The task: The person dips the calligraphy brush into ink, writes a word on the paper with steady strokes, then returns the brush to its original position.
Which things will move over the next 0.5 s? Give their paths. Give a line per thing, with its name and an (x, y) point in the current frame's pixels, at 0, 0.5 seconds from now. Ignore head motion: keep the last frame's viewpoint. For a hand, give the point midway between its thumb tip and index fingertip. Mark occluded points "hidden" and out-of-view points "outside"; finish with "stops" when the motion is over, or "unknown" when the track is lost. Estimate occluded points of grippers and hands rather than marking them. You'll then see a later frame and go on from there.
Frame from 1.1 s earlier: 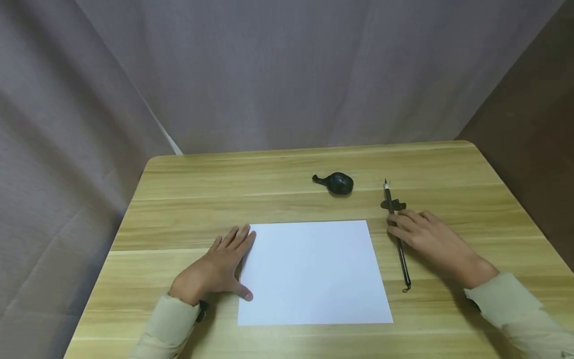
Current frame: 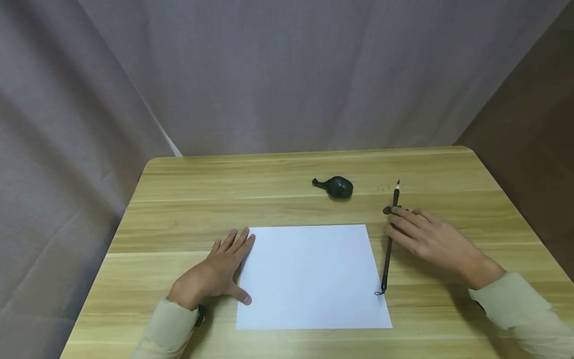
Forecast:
dark calligraphy brush: (390, 238) (387, 225)
right hand: (407, 225) (398, 208)

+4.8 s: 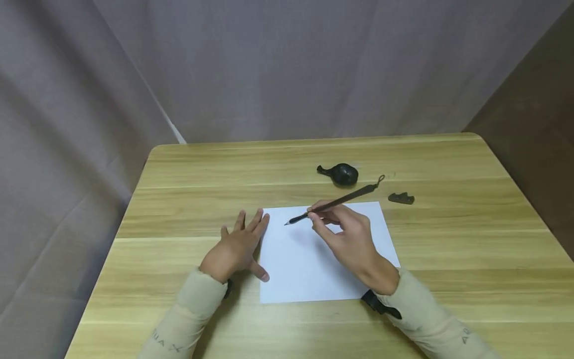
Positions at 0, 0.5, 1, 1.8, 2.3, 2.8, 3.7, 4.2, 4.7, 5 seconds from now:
dark calligraphy brush: (333, 203) (321, 211) (319, 211) (318, 214) (317, 233) (325, 214) (318, 210) stops
right hand: (320, 213) (310, 219) (309, 218) (310, 221) (310, 240) (315, 222) (310, 217) stops

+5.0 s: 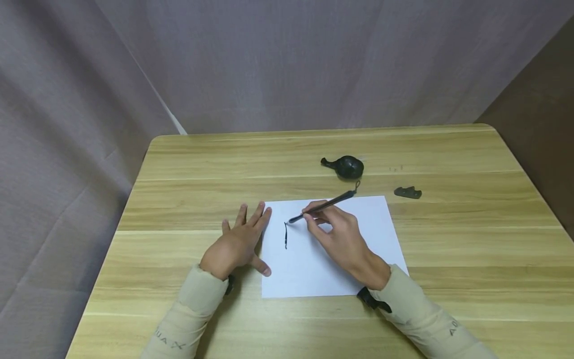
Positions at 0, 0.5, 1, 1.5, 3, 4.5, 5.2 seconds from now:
dark calligraphy brush: (322, 206) (330, 216) (330, 223) (329, 221) (338, 205) (343, 225) (344, 226)
right hand: (314, 214) (321, 224) (323, 232) (323, 229) (328, 210) (336, 232) (338, 234)

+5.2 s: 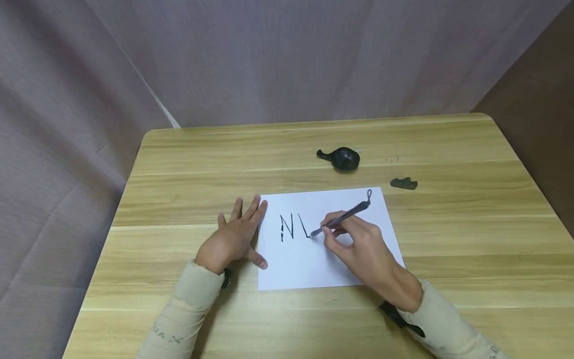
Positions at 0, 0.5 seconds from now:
dark calligraphy brush: (339, 219) (343, 205)
right hand: (333, 227) (337, 213)

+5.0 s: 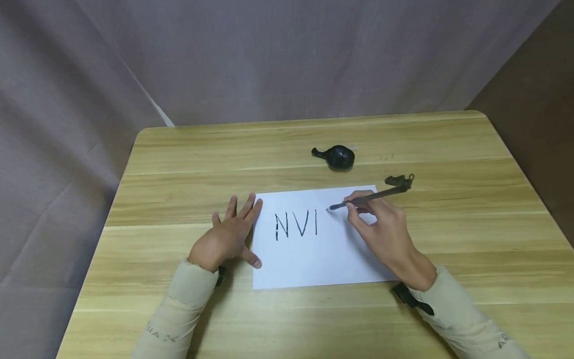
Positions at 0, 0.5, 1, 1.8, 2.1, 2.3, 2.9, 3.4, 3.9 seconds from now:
dark calligraphy brush: (368, 197) (367, 200) (368, 207) (381, 208) (376, 200) (374, 198) (370, 197) (376, 199) (384, 205)
right hand: (358, 202) (358, 203) (357, 212) (365, 211) (363, 204) (362, 202) (360, 202) (365, 203) (373, 209)

